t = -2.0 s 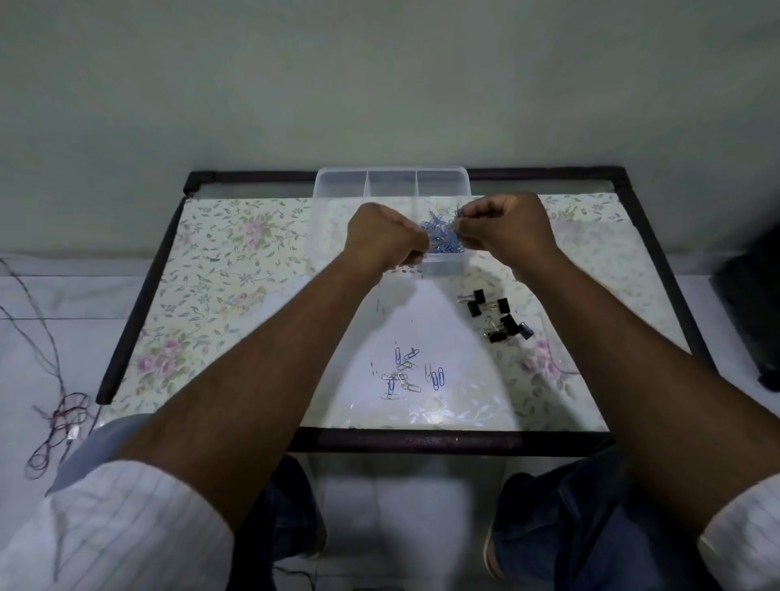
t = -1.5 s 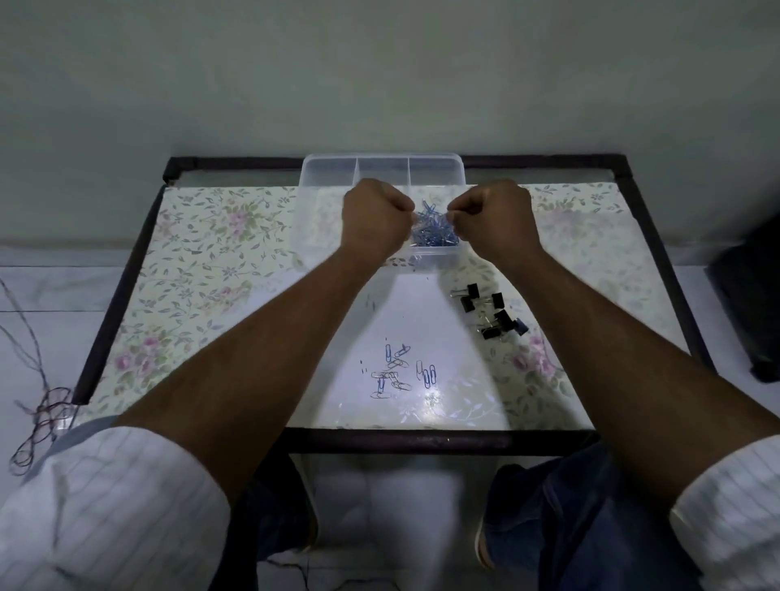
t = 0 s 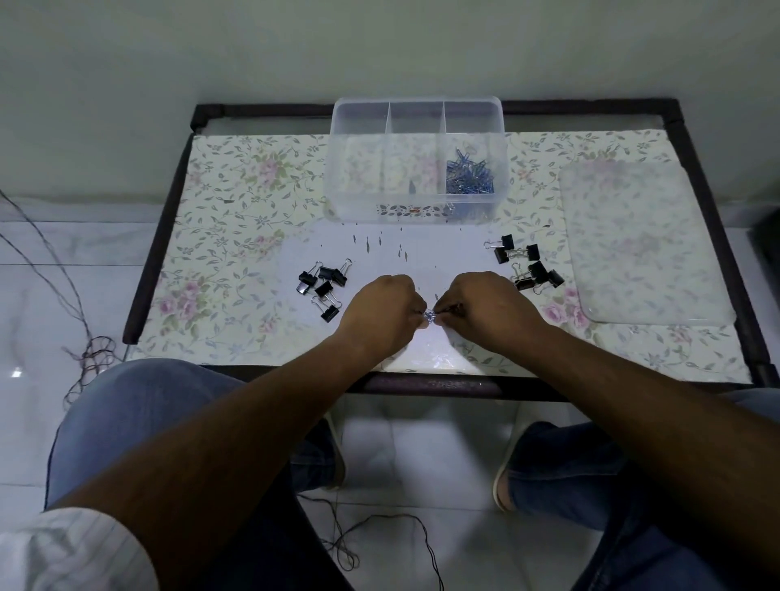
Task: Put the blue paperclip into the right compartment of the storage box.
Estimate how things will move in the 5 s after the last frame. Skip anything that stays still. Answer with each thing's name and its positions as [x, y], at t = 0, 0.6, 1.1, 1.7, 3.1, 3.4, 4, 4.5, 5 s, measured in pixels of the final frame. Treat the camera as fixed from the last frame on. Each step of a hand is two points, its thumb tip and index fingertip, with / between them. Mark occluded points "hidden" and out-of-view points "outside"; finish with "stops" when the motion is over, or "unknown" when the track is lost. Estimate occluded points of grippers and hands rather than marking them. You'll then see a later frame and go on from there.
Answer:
bunch of blue paperclips: [429, 314] [445, 310] [444, 310] [441, 313] [410, 309] [405, 308] [425, 305] [420, 314] [397, 282]
left hand: [423, 316]/[415, 324] [431, 319]/[425, 303] [433, 312]/[437, 304] [429, 311]/[436, 309] [344, 261]/[365, 257] [358, 276]/[359, 274] [357, 270]/[357, 270] [363, 269]/[363, 272] [393, 280]/[414, 272]
right hand: [435, 316]/[433, 315] [469, 344]/[451, 298] [451, 317]/[452, 306] [464, 317]/[455, 322] [440, 324]/[455, 305] [431, 311]/[411, 304] [417, 321]/[425, 309] [428, 318]/[420, 323] [401, 284]/[398, 276]

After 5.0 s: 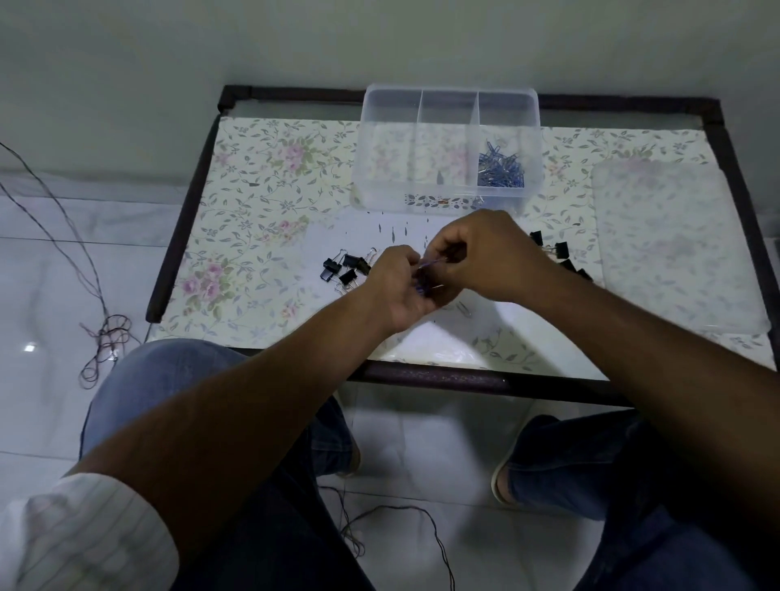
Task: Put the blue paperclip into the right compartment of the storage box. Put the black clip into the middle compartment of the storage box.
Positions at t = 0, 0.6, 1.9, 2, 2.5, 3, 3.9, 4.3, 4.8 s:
bunch of blue paperclips: [425, 273] [390, 268] [416, 270] [418, 269] [458, 221] [502, 150] [503, 167] stops
bunch of black binder clips: [344, 268] [344, 268] [344, 268] [344, 268] [344, 268] [344, 268] [354, 265] [425, 269] [438, 279]
bunch of black binder clips: [559, 253] [559, 253] [559, 253] [559, 253] [559, 253] [559, 253] [535, 250] [488, 260] [471, 277]
left hand: [421, 271]/[442, 264] [411, 242]/[400, 274] [443, 267]/[439, 277] [445, 266]/[443, 274] [484, 198]/[495, 205] [501, 125]/[512, 129] [379, 259]/[337, 235] [427, 267]/[419, 241] [402, 227]/[411, 225]
right hand: [431, 275]/[429, 266] [461, 311]/[467, 317] [458, 276]/[453, 265] [456, 270]/[450, 262] [522, 181]/[516, 183] [538, 141]/[524, 150] [504, 264]/[542, 236] [481, 262]/[484, 240] [506, 242]/[501, 232]

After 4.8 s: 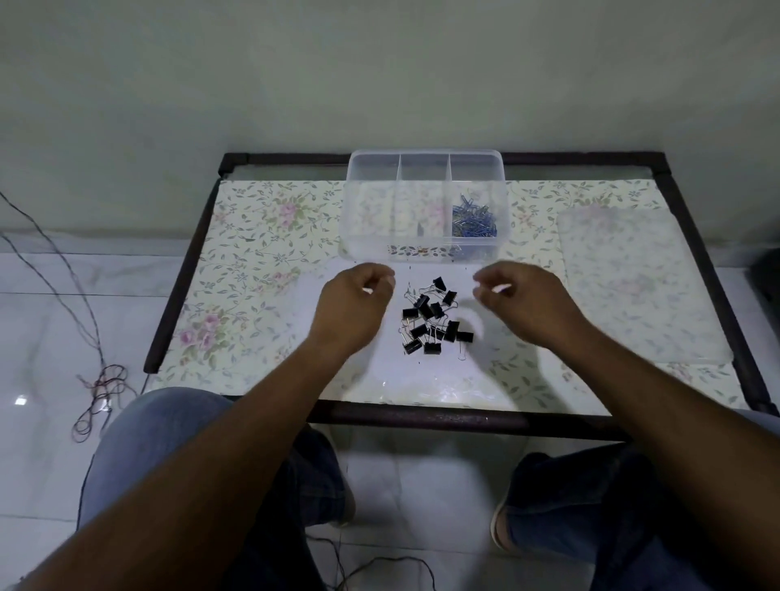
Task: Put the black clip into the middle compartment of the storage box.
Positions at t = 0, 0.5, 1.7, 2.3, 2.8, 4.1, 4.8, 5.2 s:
bunch of black binder clips: [418, 323] [408, 313] [402, 329] [377, 298] [387, 296] [384, 287] [410, 190] [412, 224]
bunch of black binder clips: [448, 319] [436, 306] [477, 313] [490, 279] [487, 288] [490, 280] [447, 199] [427, 186]
left hand: [382, 277]/[391, 274] [417, 317]/[405, 309] [427, 351]/[406, 330] [386, 278]/[381, 297] [391, 285]/[397, 281] [385, 274]/[388, 273] [398, 183]/[409, 176] [384, 178]/[397, 177]
right hand: [478, 287]/[474, 278] [429, 317]/[425, 291] [446, 346]/[455, 318] [483, 264]/[483, 282] [466, 265]/[468, 287] [474, 262]/[486, 271] [432, 172]/[429, 175] [419, 145]/[425, 172]

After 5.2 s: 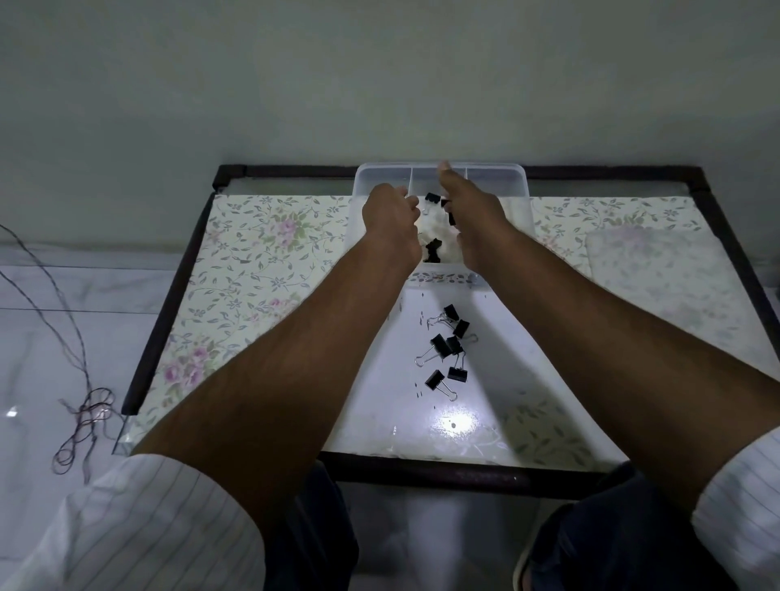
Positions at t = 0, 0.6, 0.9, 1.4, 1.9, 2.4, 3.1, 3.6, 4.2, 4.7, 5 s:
bunch of black binder clips: [447, 347] [447, 347] [447, 347] [449, 355] [453, 342] [444, 335] [448, 333] [454, 314] [450, 333] [433, 267] [450, 204]
left hand: [397, 199]/[411, 196] [395, 211]/[410, 210] [439, 321]/[434, 327] [427, 382]/[440, 361] [441, 336]/[438, 354] [431, 289]/[423, 327] [440, 337]/[426, 337] [436, 310]/[448, 308] [450, 355]/[442, 347] [417, 236]/[421, 253] [426, 207]/[442, 204]
right hand: [437, 162]/[442, 191] [456, 172]/[449, 195] [457, 355]/[465, 341] [464, 391]/[452, 366] [495, 307]/[491, 313] [462, 320]/[473, 316] [469, 315]/[476, 311] [491, 278]/[478, 287] [452, 324]/[448, 306] [458, 261]/[460, 267] [476, 197]/[480, 204]

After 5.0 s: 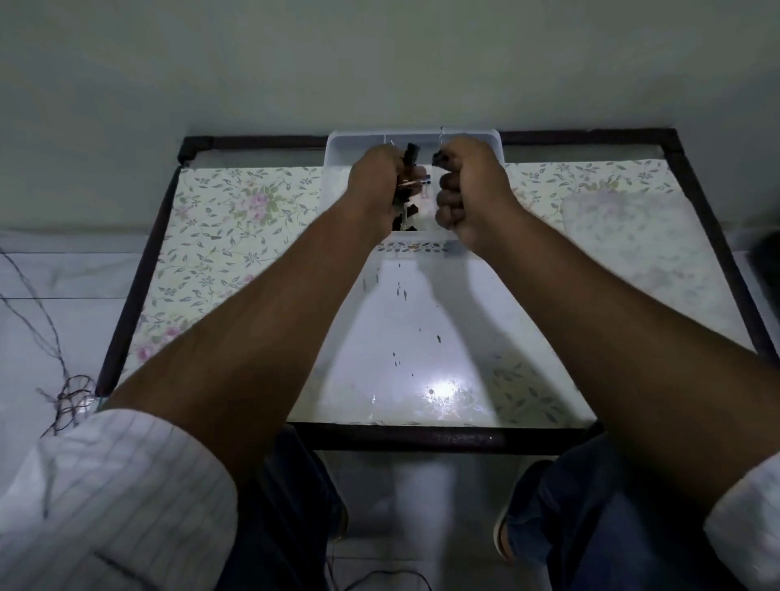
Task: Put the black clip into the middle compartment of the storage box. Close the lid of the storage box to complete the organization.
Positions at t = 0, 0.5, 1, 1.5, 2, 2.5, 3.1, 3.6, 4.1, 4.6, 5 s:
clear three-compartment storage box: [414, 191] [414, 191] [414, 191] [414, 191] [417, 201] [427, 249] [427, 258] stops
translucent plastic lid: [653, 268] [653, 268] [653, 268] [653, 268] [653, 268] [653, 268] [651, 273] [653, 243] [441, 129] [418, 198] [429, 221]
bunch of black binder clips: [422, 168] [417, 177] [439, 282] [439, 282] [439, 282] [439, 282] [439, 282] [439, 282] [439, 282] hidden hidden
left hand: [397, 172]/[413, 169] [395, 168]/[415, 166] [335, 175]/[344, 171] [315, 220]/[315, 230] [326, 233]/[324, 221] [328, 286]/[326, 270] [313, 254]/[295, 248] [278, 219]/[295, 210] [321, 187]/[263, 143] [313, 192]/[309, 194] [362, 227]/[312, 189]
right hand: [446, 160]/[450, 167] [436, 142]/[415, 148] [475, 152]/[467, 165] [514, 214]/[530, 206] [509, 222]/[503, 214] [525, 277]/[525, 264] [603, 348]/[620, 334] [614, 277]/[643, 276] [615, 186]/[633, 169] [527, 207]/[553, 168] [502, 237]/[546, 206]

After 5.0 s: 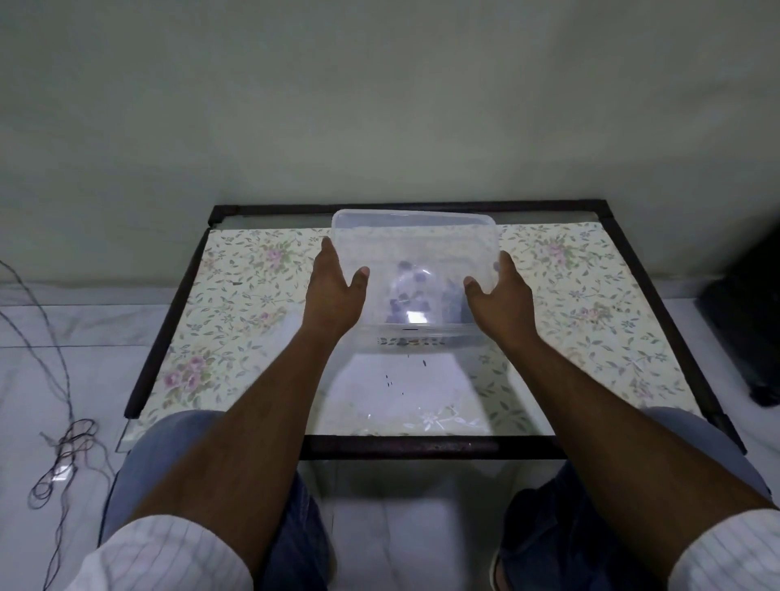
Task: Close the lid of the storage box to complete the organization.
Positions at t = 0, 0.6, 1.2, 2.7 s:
translucent plastic lid: [414, 268] [412, 280] stops
left hand: [361, 269]/[322, 241] [368, 279]/[337, 258] [361, 266]/[330, 252] [375, 281]/[328, 267]
right hand: [469, 276]/[502, 253] [464, 282]/[498, 259] [456, 267]/[494, 248] [440, 283]/[494, 257]

